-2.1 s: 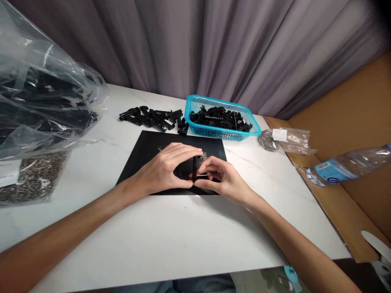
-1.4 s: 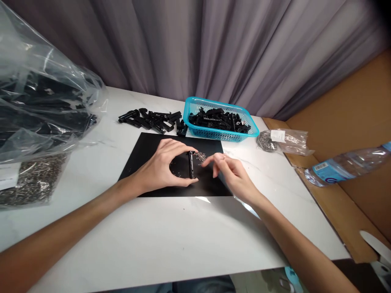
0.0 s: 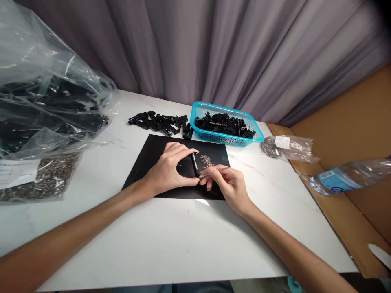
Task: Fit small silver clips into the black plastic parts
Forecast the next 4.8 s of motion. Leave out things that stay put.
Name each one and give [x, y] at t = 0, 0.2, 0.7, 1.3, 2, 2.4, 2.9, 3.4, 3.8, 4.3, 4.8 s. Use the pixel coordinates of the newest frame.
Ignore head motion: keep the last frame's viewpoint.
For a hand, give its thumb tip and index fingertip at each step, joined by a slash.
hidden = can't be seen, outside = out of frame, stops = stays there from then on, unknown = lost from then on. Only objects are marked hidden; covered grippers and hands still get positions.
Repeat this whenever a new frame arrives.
black plastic part: [195, 165] [195, 164] [182, 144] [191, 158] [200, 175] stops
thin metal tool: [208, 173] [209, 172] [208, 175] hidden hidden hidden hidden hidden hidden [212, 166] [213, 165]
left hand: [197, 175]/[200, 154] [199, 174]/[199, 154] [193, 153]/[185, 135] [197, 171]/[198, 146] [203, 196]/[202, 167] [203, 194]/[201, 168] [204, 195]/[200, 169] stops
right hand: [208, 169]/[202, 178] [209, 167]/[202, 177] [210, 176]/[198, 167] [214, 166]/[210, 167] [210, 168]/[209, 169] [209, 167]/[210, 169] [207, 166]/[209, 168] [203, 165]/[204, 167] [206, 166]/[205, 168] [206, 165]/[203, 167] [201, 166]/[204, 165]

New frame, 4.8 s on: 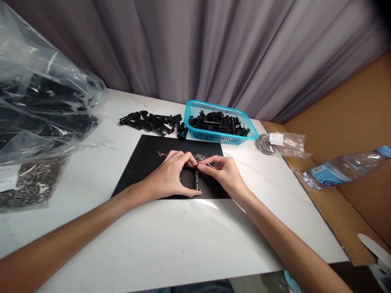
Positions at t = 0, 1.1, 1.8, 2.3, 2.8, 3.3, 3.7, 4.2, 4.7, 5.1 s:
black plastic part: [196, 178] [197, 179] [197, 179] [196, 177] [211, 133] hidden hidden hidden hidden hidden
black plastic part: hidden hidden hidden hidden hidden hidden hidden hidden [175, 151] [193, 158]
thin metal tool: [208, 164] [205, 164] [205, 165] hidden hidden hidden hidden hidden [178, 162] [198, 170]
small bunch of black plastic parts: [181, 130] [181, 130] [181, 130] [181, 130] [181, 130] [181, 130] [173, 131] [160, 144] [150, 148] [149, 144]
left hand: [200, 195]/[193, 170] [199, 195]/[194, 169] [199, 195]/[194, 171] [196, 189]/[192, 166] [178, 152]/[172, 149] [161, 144]/[160, 147] [162, 146]/[162, 148] [154, 146]/[160, 143] [151, 144]/[152, 142] [166, 119]/[164, 116]
right hand: [196, 166]/[199, 165] [209, 158]/[209, 163] [205, 161]/[204, 167] [201, 165]/[203, 170] [211, 135]/[209, 134] [173, 146]/[170, 137] [171, 143]/[168, 133] [168, 154]/[163, 153] [177, 161]/[174, 161] [195, 172]/[191, 169]

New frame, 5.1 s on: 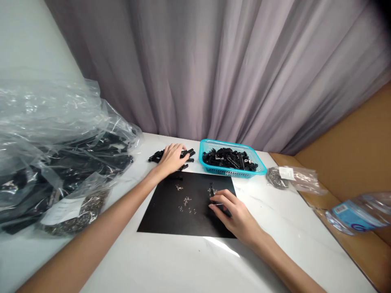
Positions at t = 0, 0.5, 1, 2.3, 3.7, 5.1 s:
black plastic part: [211, 192] [206, 202] [205, 201] [215, 203] hidden [199, 202]
thin metal tool: [216, 204] [212, 217] [212, 215] [212, 202] hidden hidden
pile of long black plastic parts: [172, 156] [174, 163] [175, 165] [176, 168] stops
left hand: [188, 155]/[186, 152] [194, 163]/[191, 164] [172, 152]/[174, 150] [188, 182]/[187, 182] [185, 194]/[183, 195] [209, 219]/[208, 190]
right hand: [214, 206]/[210, 203] [209, 218]/[204, 213] [210, 218]/[204, 213] [211, 204]/[206, 199] [204, 221]/[196, 214] [210, 208]/[209, 209]

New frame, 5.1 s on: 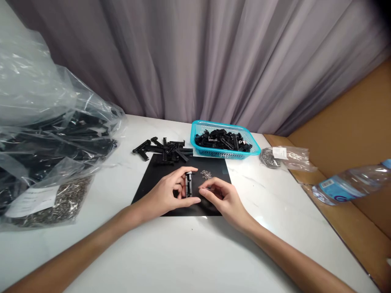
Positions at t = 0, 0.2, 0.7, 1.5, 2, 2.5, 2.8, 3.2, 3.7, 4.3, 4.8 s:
black plastic part: [189, 185] [192, 188] [191, 188] [194, 192] [193, 194] [193, 195] [193, 197] [194, 198] [193, 199] [192, 191] [192, 191]
thin metal tool: hidden hidden hidden hidden hidden hidden hidden [204, 204] [207, 200] [210, 195] [204, 200]
left hand: [200, 200]/[198, 172] [203, 205]/[201, 176] [195, 201]/[199, 175] [194, 204]/[204, 179] [192, 204]/[204, 181] [194, 205]/[203, 181] [193, 204]/[203, 183] [194, 202]/[202, 185] [194, 202]/[201, 187] [198, 204]/[198, 178] [195, 204]/[196, 179]
right hand: [201, 190]/[200, 191] [199, 193]/[200, 194] [200, 196]/[198, 197] [198, 200]/[198, 202] [195, 208]/[194, 210] [194, 207]/[193, 210] [197, 209]/[193, 213] [195, 210]/[199, 205] [191, 209]/[197, 212] [215, 188]/[204, 197] [208, 196]/[201, 201]

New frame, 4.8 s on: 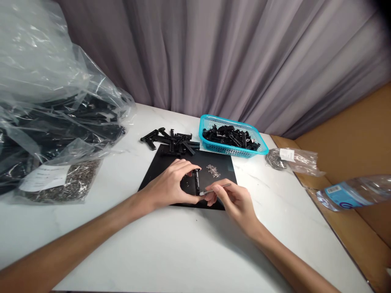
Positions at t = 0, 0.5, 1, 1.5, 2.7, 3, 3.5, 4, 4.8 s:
black plastic part: [197, 182] [194, 186] [190, 171] [191, 172] [200, 193] [201, 193] [201, 193] [202, 192] [204, 192]
thin metal tool: [210, 191] [207, 197] [224, 173] hidden hidden hidden hidden hidden hidden
left hand: [199, 195]/[202, 171] [198, 197]/[201, 174] [197, 183]/[194, 161] [196, 183]/[195, 162] [206, 211]/[206, 182] [206, 213]/[207, 181] [207, 212]/[206, 183] [209, 211]/[206, 183] [211, 211]/[207, 185]
right hand: [214, 188]/[207, 192] [209, 200]/[200, 200] [226, 173]/[218, 172] [226, 173]/[223, 176] [219, 182]/[217, 175] [216, 184]/[215, 184] [217, 183]/[216, 186] [210, 182]/[208, 183] [208, 181]/[205, 183]

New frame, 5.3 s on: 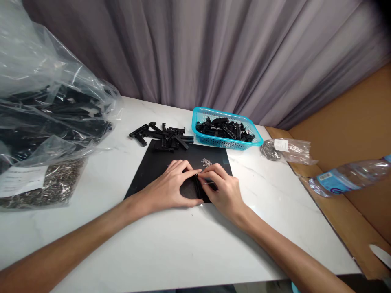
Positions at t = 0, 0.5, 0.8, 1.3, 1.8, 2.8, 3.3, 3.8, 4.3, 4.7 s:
thin metal tool: hidden hidden [214, 178] [214, 179] [217, 174] hidden hidden hidden hidden [202, 184]
left hand: [202, 202]/[203, 178] [201, 202]/[199, 177] [201, 203]/[199, 177] [199, 199]/[197, 174] [200, 199]/[198, 174] [202, 200]/[196, 176] [203, 197]/[195, 176] [202, 198]/[195, 177] [201, 199]/[194, 178] [199, 202]/[192, 180]
right hand: [204, 177]/[199, 178] [204, 174]/[200, 175] [207, 180]/[203, 180] [210, 179]/[208, 181] [212, 174]/[208, 177] [204, 171]/[201, 173] [202, 171]/[199, 174] [202, 173]/[198, 173] [202, 175]/[200, 180] [203, 181]/[198, 185]

